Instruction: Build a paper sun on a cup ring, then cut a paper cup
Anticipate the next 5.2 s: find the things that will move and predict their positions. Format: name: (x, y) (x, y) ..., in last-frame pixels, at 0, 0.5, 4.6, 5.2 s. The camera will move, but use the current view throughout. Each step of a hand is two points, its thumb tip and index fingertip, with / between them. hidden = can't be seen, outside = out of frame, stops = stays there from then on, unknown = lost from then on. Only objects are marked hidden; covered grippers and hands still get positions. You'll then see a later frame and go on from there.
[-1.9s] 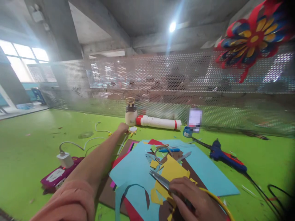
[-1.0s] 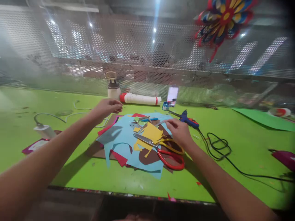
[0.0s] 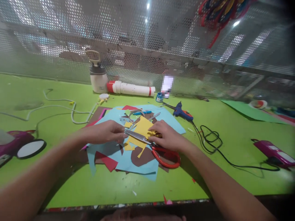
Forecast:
left hand: (128, 137)/(120, 144) (126, 128)/(120, 136) (137, 99)/(137, 92) unknown
right hand: (150, 138)/(149, 134) (159, 125)/(160, 129) (145, 93)/(145, 94) unknown

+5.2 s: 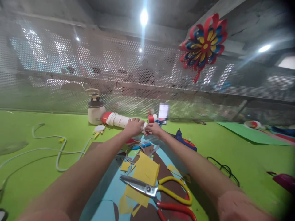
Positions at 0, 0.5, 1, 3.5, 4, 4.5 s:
red and white paper cup: hidden hidden (151, 126) (134, 127) stops

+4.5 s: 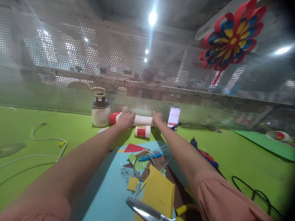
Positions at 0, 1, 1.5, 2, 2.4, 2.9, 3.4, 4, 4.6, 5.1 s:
scissors with red and yellow handles: (162, 219) (162, 219) (162, 219) (162, 219) (162, 219) (162, 219) (162, 219) outside (194, 198) (188, 217)
red and white paper cup: hidden hidden (158, 139) (176, 140) (162, 146) (157, 200) (147, 176) (132, 168) (120, 168) (123, 166)
red and white paper cup: (143, 131) (144, 136) (148, 139) (138, 137) (132, 135) stops
left hand: (135, 120)/(135, 115) (121, 150)/(122, 142) (149, 146)/(150, 135) unknown
right hand: (153, 113)/(155, 112) (144, 128)/(145, 125) (159, 131)/(158, 127) (181, 141)/(178, 138) (168, 152)/(163, 147) (173, 198)/(173, 202) (183, 185)/(172, 180) outside outside/(185, 203) outside

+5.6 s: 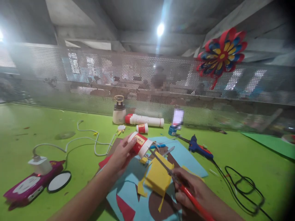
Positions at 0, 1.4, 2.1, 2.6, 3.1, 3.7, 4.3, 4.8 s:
scissors with red and yellow handles: (172, 174) (172, 176) (170, 181) (170, 178) (169, 178) (170, 175) (173, 175) (174, 173)
red and white paper cup: (140, 144) (130, 141) (134, 143) (134, 144) stops
left hand: (136, 137)/(138, 135) (127, 133)/(128, 132) (131, 134)/(133, 134) (131, 136)/(133, 135) (132, 138)/(135, 137) (132, 139)/(135, 138) (132, 139)/(133, 137) (135, 143)/(134, 140)
right hand: (174, 193)/(170, 179) (170, 186)/(169, 172) (170, 193)/(167, 177) (170, 191)/(168, 175) (170, 192)/(168, 175) (173, 187)/(168, 173) (175, 185)/(170, 171) (173, 184)/(170, 171)

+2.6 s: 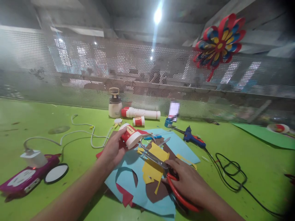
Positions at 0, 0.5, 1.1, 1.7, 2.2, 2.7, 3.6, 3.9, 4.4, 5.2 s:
scissors with red and yellow handles: (165, 167) (165, 167) (166, 164) (169, 164) (170, 162) (171, 162) (168, 164) (168, 162) (168, 165) (169, 160)
red and white paper cup: (130, 136) (131, 139) (132, 138) (131, 138) (132, 137) (135, 135) (136, 139) (138, 138) stops
left hand: (127, 129)/(130, 128) (129, 131)/(131, 130) (129, 132)/(132, 130) (129, 132)/(130, 130) (131, 135)/(131, 133) (135, 135)/(134, 128) (137, 137)/(136, 132) (137, 138)/(136, 129) (133, 133)/(136, 127) (135, 136)/(135, 125)
right hand: (166, 178)/(164, 165) (165, 179)/(164, 164) (168, 175)/(164, 163) (171, 173)/(165, 161) (168, 172)/(166, 160) (168, 173)/(164, 164) (169, 179)/(164, 164) (171, 180)/(165, 162) (169, 181)/(163, 164) (170, 176)/(165, 164)

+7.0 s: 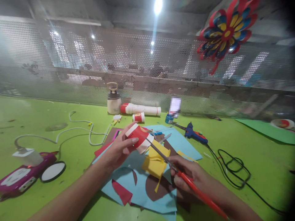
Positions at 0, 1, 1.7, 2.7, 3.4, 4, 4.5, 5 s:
left hand: (138, 138)/(136, 121) (139, 140)/(139, 123) (141, 141)/(143, 126) (141, 140)/(143, 126) (142, 140)/(142, 125) stops
right hand: (171, 180)/(165, 166) (176, 178)/(170, 179) (174, 179)/(167, 175) (176, 179)/(163, 173) (174, 179)/(163, 178) (174, 181)/(165, 180) (172, 180)/(161, 173) (171, 179)/(161, 170)

